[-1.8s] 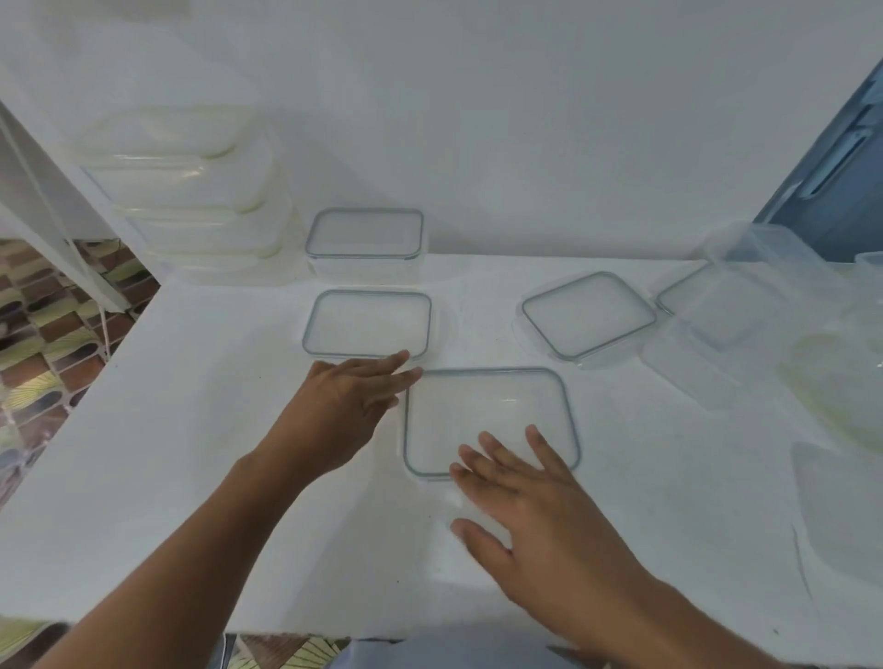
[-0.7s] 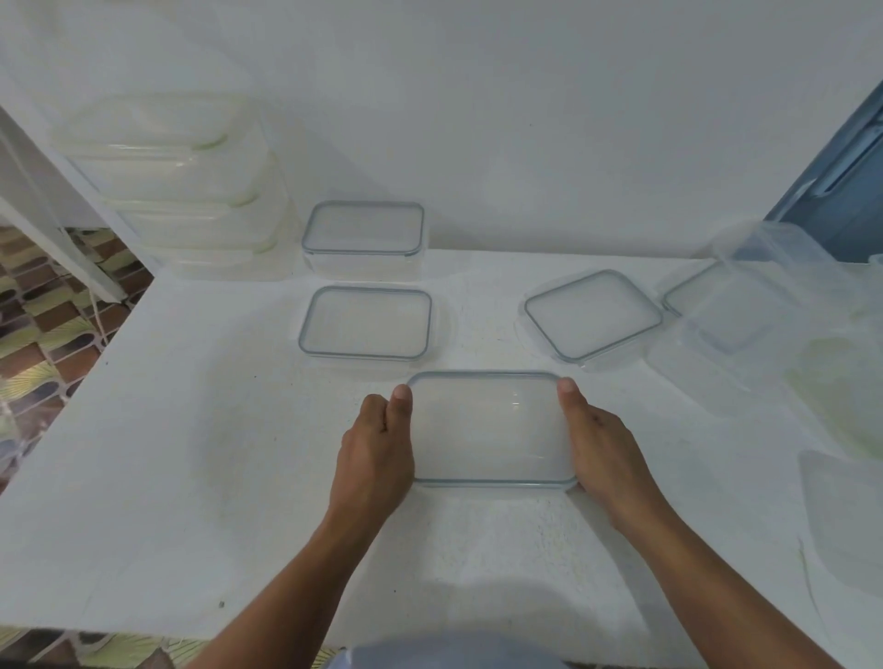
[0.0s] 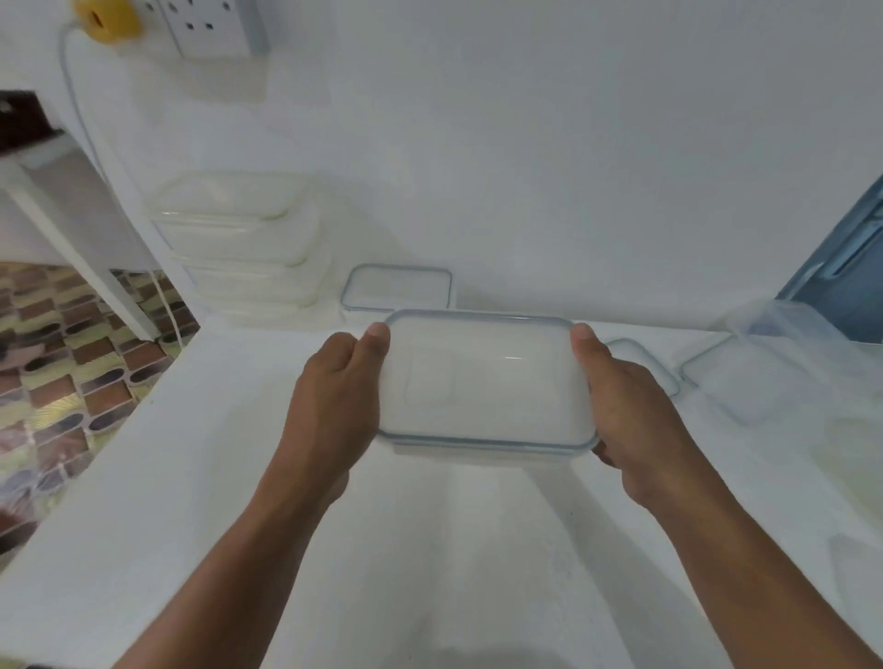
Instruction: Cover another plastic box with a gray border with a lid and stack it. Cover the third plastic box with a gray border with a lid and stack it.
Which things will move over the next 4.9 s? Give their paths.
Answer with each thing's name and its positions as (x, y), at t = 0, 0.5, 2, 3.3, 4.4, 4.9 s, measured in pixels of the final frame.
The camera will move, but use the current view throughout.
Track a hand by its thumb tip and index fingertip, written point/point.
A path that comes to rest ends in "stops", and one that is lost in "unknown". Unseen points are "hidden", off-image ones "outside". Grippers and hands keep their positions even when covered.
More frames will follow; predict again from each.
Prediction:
clear plastic box with gray-rimmed lid: (484, 382) (435, 359) (397, 258) stops
clear plastic box: (752, 393) (752, 393) (752, 393) (731, 403) (598, 470) (499, 499)
left hand: (372, 320)/(353, 370) (313, 299)/(299, 350) (339, 242)/(336, 261) (775, 465)/(769, 472) (494, 450)/(515, 479) (386, 501)/(355, 532)
right hand: (581, 322)/(575, 374) (525, 289)/(524, 337) (462, 224)/(450, 272) (768, 330)/(770, 323) (772, 420)/(726, 468) (603, 539)/(614, 513)

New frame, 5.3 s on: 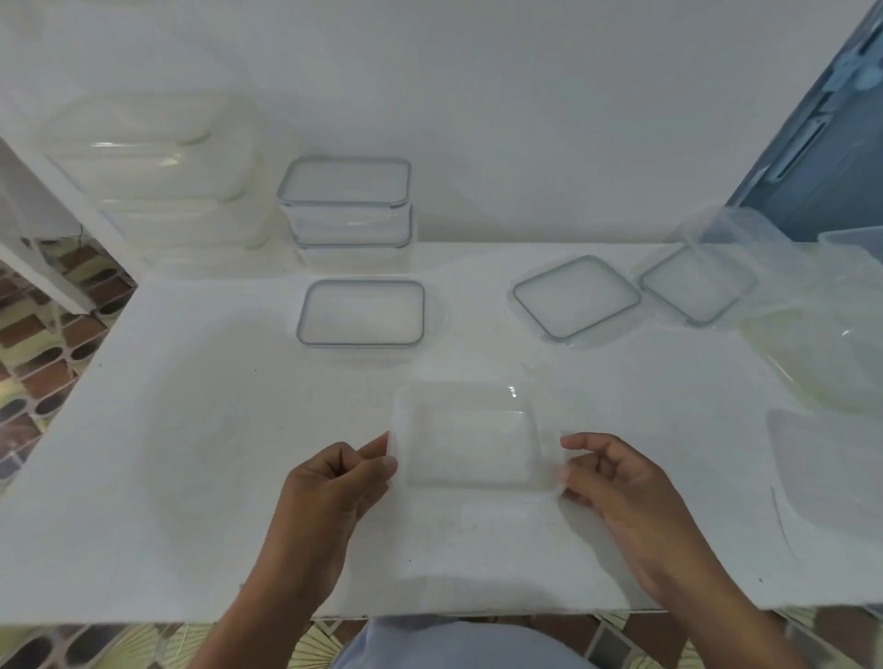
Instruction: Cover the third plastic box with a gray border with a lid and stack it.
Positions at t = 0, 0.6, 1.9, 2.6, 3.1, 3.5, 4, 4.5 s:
gray-rimmed clear lid: (362, 312) (362, 312) (376, 301) (478, 405) (476, 434) stops
left hand: (391, 468)/(359, 484) (337, 381)/(334, 408) (287, 290)/(283, 301) (394, 350)/(395, 371) (394, 381)/(410, 386) (396, 385)/(416, 386) (481, 512)/(458, 378) (467, 534)/(456, 387)
right hand: (557, 472)/(557, 446) (581, 377)/(582, 383) (451, 272)/(463, 284) (556, 350)/(555, 372) (548, 381)/(542, 398) (554, 383)/(534, 380) (490, 505)/(486, 374) (500, 530)/(486, 384)

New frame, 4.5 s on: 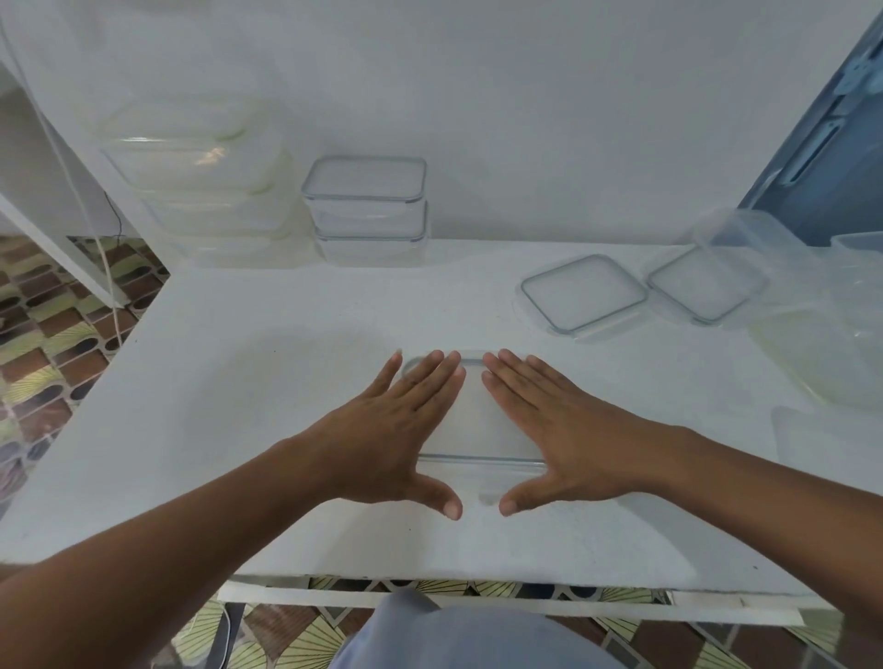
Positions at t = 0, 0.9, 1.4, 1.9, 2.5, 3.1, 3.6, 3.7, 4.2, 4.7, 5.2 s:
clear plastic box: (477, 422) (487, 414) (495, 407) (495, 406) (495, 406) (493, 405) (493, 409) (496, 411) (502, 400) (494, 386) (495, 382)
gray-rimmed clear lid: (477, 410) (487, 402) (495, 397) (496, 396) (495, 394) (493, 395) (493, 398) (496, 401) (502, 387) (494, 373) (495, 369)
left hand: (464, 501)/(460, 366) (464, 500)/(455, 387) (470, 497)/(476, 427) (477, 490)/(475, 384) (465, 483)/(449, 401) (461, 488)/(452, 418) (476, 490)/(475, 411) (475, 494)/(481, 430) (479, 419)/(481, 381) (440, 428)/(444, 396) (444, 420)/(440, 368)
right hand: (495, 498)/(488, 363) (529, 436)/(503, 351) (556, 346)/(506, 310) (520, 493)/(512, 360) (522, 486)/(508, 360) (531, 490)/(549, 415) (531, 478)/(510, 382) (554, 464)/(525, 386) (574, 372)/(552, 342) (548, 411)/(534, 357) (542, 422)/(527, 364)

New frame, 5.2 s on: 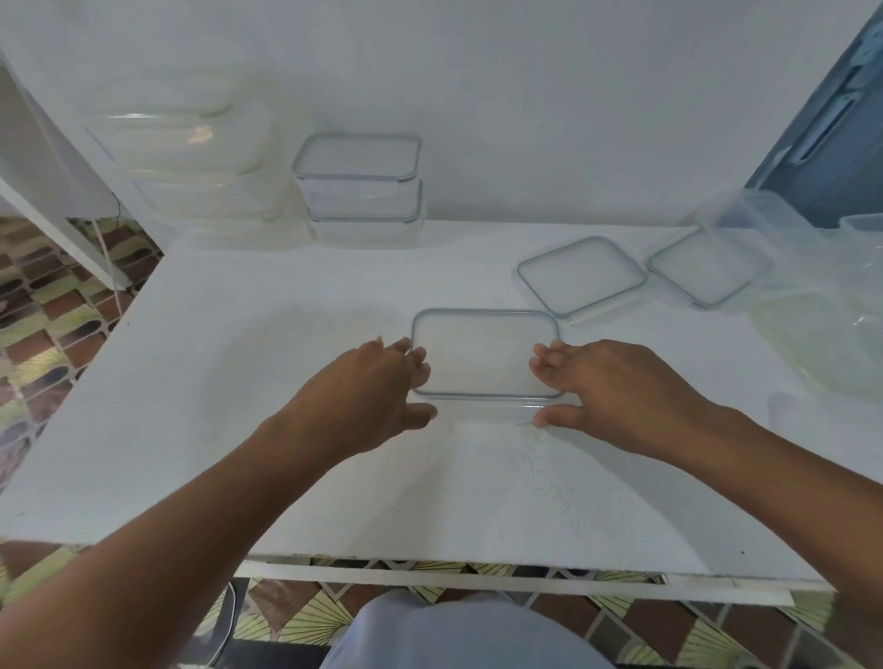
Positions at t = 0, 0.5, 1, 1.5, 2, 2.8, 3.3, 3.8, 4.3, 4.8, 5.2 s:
clear plastic box: (486, 367) (486, 365) (481, 372) (479, 383) (482, 380) (482, 380) (483, 379) (483, 392) stops
gray-rimmed clear lid: (486, 353) (486, 351) (481, 359) (479, 372) (482, 370) (483, 368) (483, 370) (483, 383) stops
left hand: (434, 404)/(431, 352) (427, 422)/(414, 386) (427, 439)/(423, 402) (471, 472)/(495, 461) (459, 454)/(457, 371) (456, 448)/(414, 409) (440, 461)/(433, 394) (394, 425)/(419, 380) (374, 351)/(376, 323) (403, 353)/(404, 399) (399, 354)/(403, 401)
right hand: (531, 407)/(519, 348) (539, 406)/(543, 375) (547, 405)/(542, 362) (544, 341)/(508, 319) (505, 463)/(500, 364) (495, 450)/(499, 376) (506, 455)/(522, 411) (467, 494)/(488, 432) (523, 373)/(519, 352) (551, 334)/(558, 384) (551, 335)/(569, 383)

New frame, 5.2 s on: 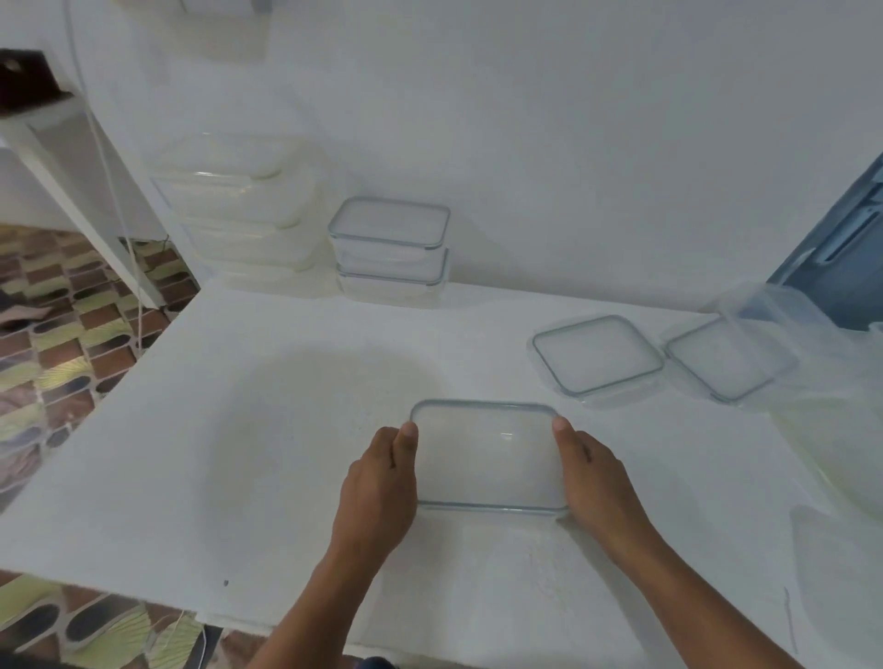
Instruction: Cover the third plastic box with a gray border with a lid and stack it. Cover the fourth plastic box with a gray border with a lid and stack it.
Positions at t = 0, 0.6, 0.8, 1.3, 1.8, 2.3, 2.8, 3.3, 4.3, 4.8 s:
clear plastic box: (487, 462) (402, 238) (395, 198) (396, 209) (396, 207) (379, 202) stops
gray-rimmed clear lid: (487, 455) (403, 218) (396, 177) (397, 190) (397, 189) (379, 183) stops
clear plastic box: (786, 327) (786, 327) (786, 327) (786, 327) (786, 327) (786, 327) (786, 327) (766, 335) (738, 329) (584, 338)
left hand: (404, 421)/(402, 470) (311, 169)/(321, 225) (317, 133)/(321, 187) (324, 180)/(333, 195) (319, 148)/(321, 193) (307, 194)/(307, 210) (557, 308)/(559, 333) (787, 363)/(776, 377) (784, 341)/(778, 346) (514, 318)/(525, 336)
right hand: (559, 418)/(574, 470) (475, 176)/(468, 227) (459, 144)/(454, 188) (446, 162)/(445, 196) (459, 158)/(447, 200) (491, 243)/(483, 252) (642, 309)/(639, 325) (826, 266)/(815, 270) (735, 268)/(760, 250) (683, 366)/(705, 292)

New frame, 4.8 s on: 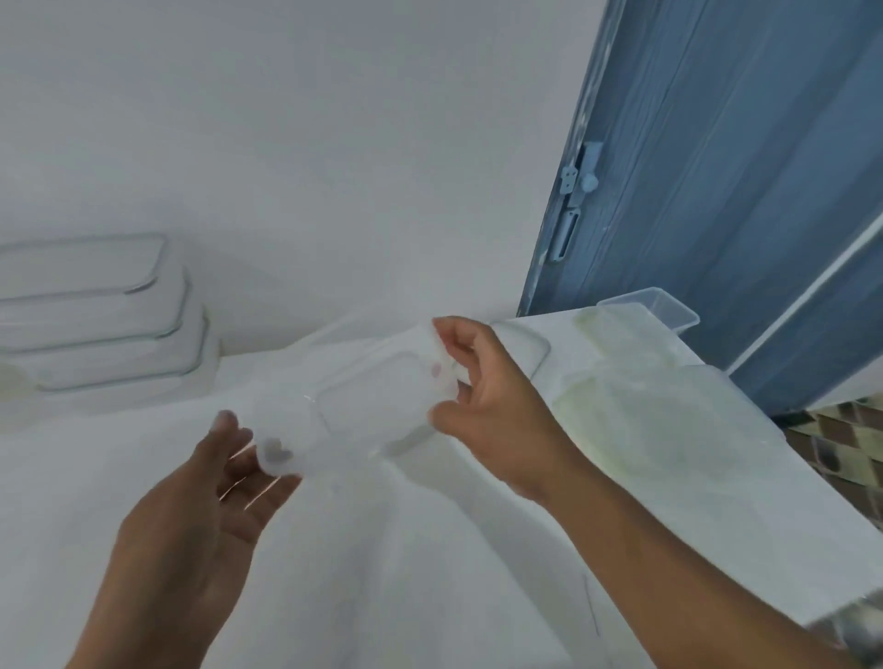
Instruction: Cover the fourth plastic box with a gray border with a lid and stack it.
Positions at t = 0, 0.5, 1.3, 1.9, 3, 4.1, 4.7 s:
clear plastic box: (352, 397) (334, 529) (355, 549) stops
gray-rimmed clear lid: (375, 400) (375, 400) (375, 400) (384, 400) (343, 516) (362, 538) (356, 545)
left hand: (233, 417)/(258, 430) (224, 494)/(229, 546) (225, 472)/(227, 519) (333, 418)/(311, 433) (256, 515)/(248, 492) (275, 530)/(286, 506) outside/(325, 497)
right hand: (421, 416)/(426, 333) (425, 462)/(425, 488) (438, 433)/(457, 476) (428, 342)/(427, 348) (424, 474)/(423, 455) (430, 496)/(406, 468) (398, 668)/(376, 484)

